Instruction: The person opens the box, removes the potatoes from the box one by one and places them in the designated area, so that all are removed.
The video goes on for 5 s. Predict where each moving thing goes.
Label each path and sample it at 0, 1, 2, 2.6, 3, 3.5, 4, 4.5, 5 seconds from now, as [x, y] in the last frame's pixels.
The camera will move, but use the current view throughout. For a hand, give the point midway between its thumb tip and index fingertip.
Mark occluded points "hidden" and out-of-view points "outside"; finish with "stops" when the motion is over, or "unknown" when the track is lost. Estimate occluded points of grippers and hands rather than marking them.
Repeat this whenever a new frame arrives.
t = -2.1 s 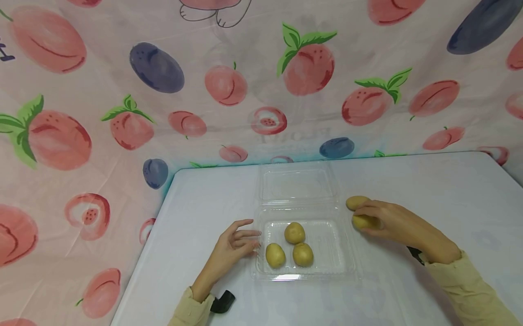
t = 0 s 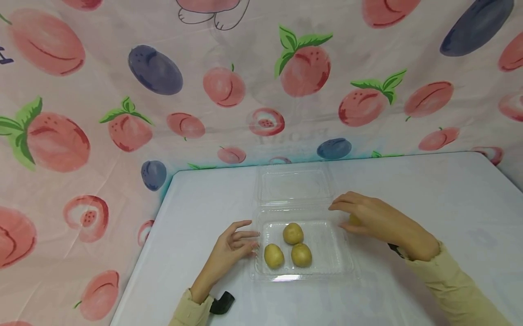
right hand: [336, 219] [318, 221] [302, 228] [298, 233] [295, 233] [293, 236] [291, 238] [292, 237] [296, 233]

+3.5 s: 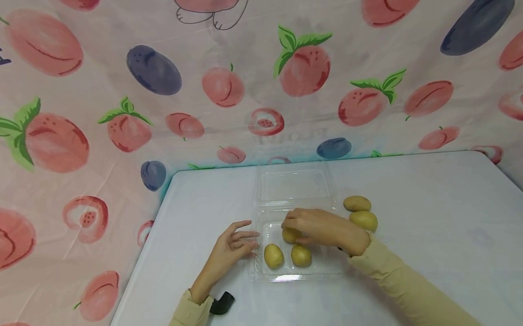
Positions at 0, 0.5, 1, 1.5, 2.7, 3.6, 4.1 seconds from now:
small round yellow potato: [291, 235] [291, 235] [291, 235] [295, 229] [318, 213] [338, 207] [348, 205]
right hand: [292, 236] [291, 238] [292, 237] [295, 233] [318, 217] [337, 211] [347, 209]

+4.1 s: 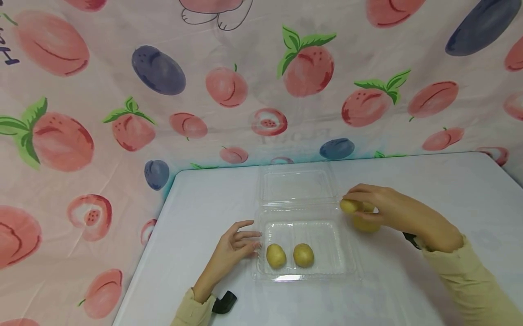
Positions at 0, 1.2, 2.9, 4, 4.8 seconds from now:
small round yellow potato: [351, 206] [374, 203] [386, 207] stops
right hand: [350, 210] [373, 205] [384, 209] [382, 209] [371, 208]

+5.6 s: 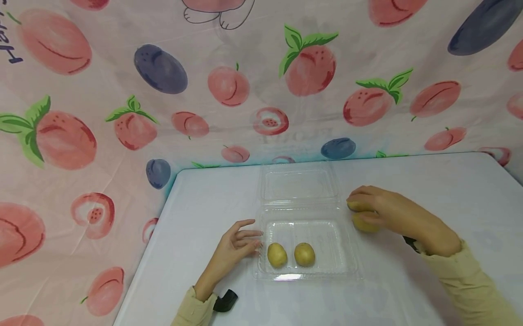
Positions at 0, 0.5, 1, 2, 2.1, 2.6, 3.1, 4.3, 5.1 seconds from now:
right hand: [355, 212] [345, 213] [334, 218] [317, 228] [316, 229] [307, 236] [302, 240] [300, 252] [302, 256]

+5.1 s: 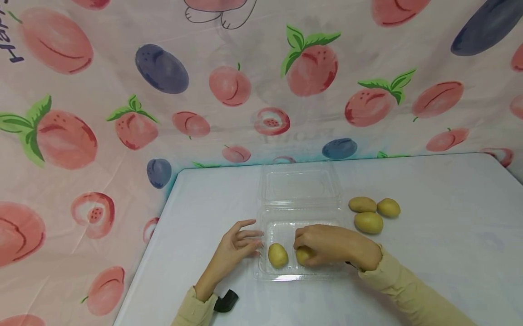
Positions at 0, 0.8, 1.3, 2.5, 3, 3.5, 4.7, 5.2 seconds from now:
round yellow potato: [306, 254] [308, 249] [315, 242] [337, 225] [347, 222] [359, 219] [381, 218] [391, 218]
right hand: [303, 257] [306, 251] [313, 246] [333, 227] [344, 225] [355, 222] [379, 220] [386, 220]

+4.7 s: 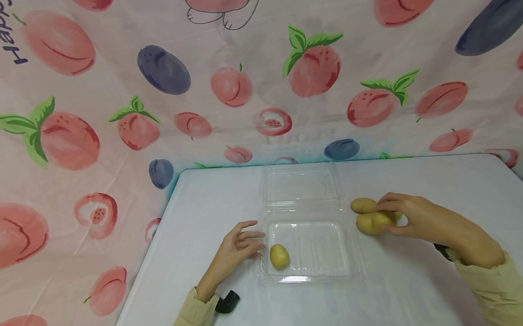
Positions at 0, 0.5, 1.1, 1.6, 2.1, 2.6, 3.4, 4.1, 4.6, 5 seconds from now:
round yellow potato: [384, 219] [394, 220] [398, 222] [399, 225] [398, 228] [397, 230] [396, 227] [396, 227] hidden hidden
right hand: [382, 222] [389, 221] [393, 224] [393, 226] [392, 228] [390, 231] [388, 232] [380, 225] [361, 221] [351, 220]

